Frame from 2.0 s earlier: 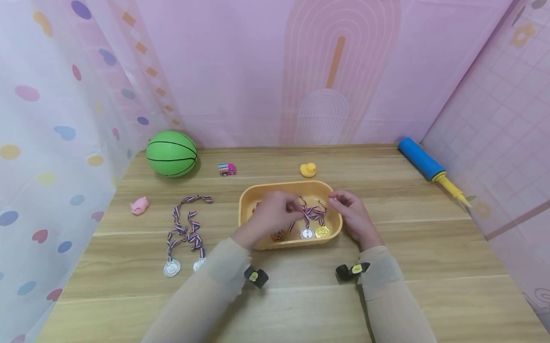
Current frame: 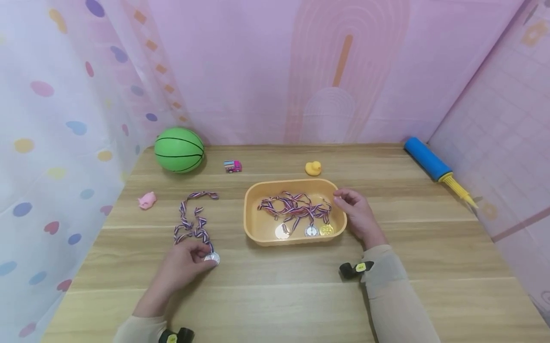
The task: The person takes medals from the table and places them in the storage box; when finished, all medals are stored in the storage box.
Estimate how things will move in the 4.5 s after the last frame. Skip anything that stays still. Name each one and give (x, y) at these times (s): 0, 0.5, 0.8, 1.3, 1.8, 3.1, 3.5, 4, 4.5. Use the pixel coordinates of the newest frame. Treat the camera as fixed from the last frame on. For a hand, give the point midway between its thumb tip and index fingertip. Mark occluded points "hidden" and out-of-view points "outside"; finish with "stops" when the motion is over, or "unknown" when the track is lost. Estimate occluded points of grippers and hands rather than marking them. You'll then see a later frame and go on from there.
silver medal with striped ribbon: (212, 259) (221, 259) (223, 259) (224, 259) (224, 262) (218, 214) (241, 201) (260, 195) (284, 212)
left hand: (203, 257) (212, 255) (216, 257) (216, 257) (217, 254) (208, 202) (228, 189) (249, 186) (273, 203)

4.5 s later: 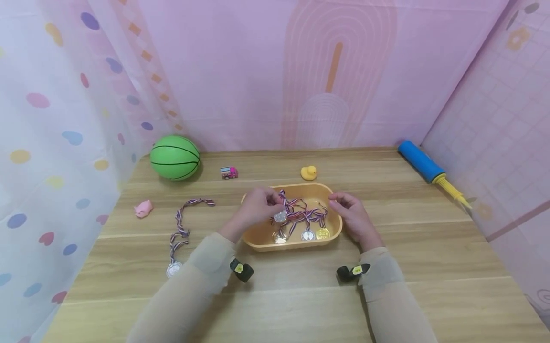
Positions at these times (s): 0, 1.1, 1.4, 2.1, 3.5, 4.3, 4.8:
silver medal with striped ribbon: (280, 216) (294, 235) stops
left hand: (269, 207) (282, 227) (282, 229) (281, 231) (167, 229) (165, 260) (169, 265)

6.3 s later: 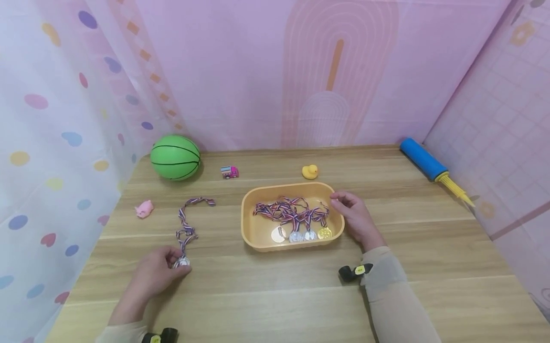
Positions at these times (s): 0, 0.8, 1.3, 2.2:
silver medal with striped ribbon: (182, 264) (182, 263) (186, 239) (206, 192)
left hand: (176, 262) (175, 253) (181, 228) (201, 179)

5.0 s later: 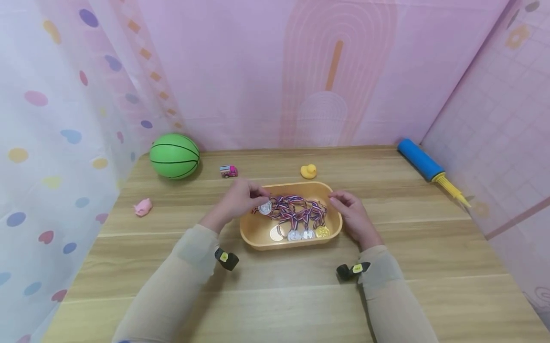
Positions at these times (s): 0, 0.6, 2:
silver medal with striped ribbon: (265, 207) (265, 220) (263, 231)
left hand: (256, 199) (255, 214) (254, 215)

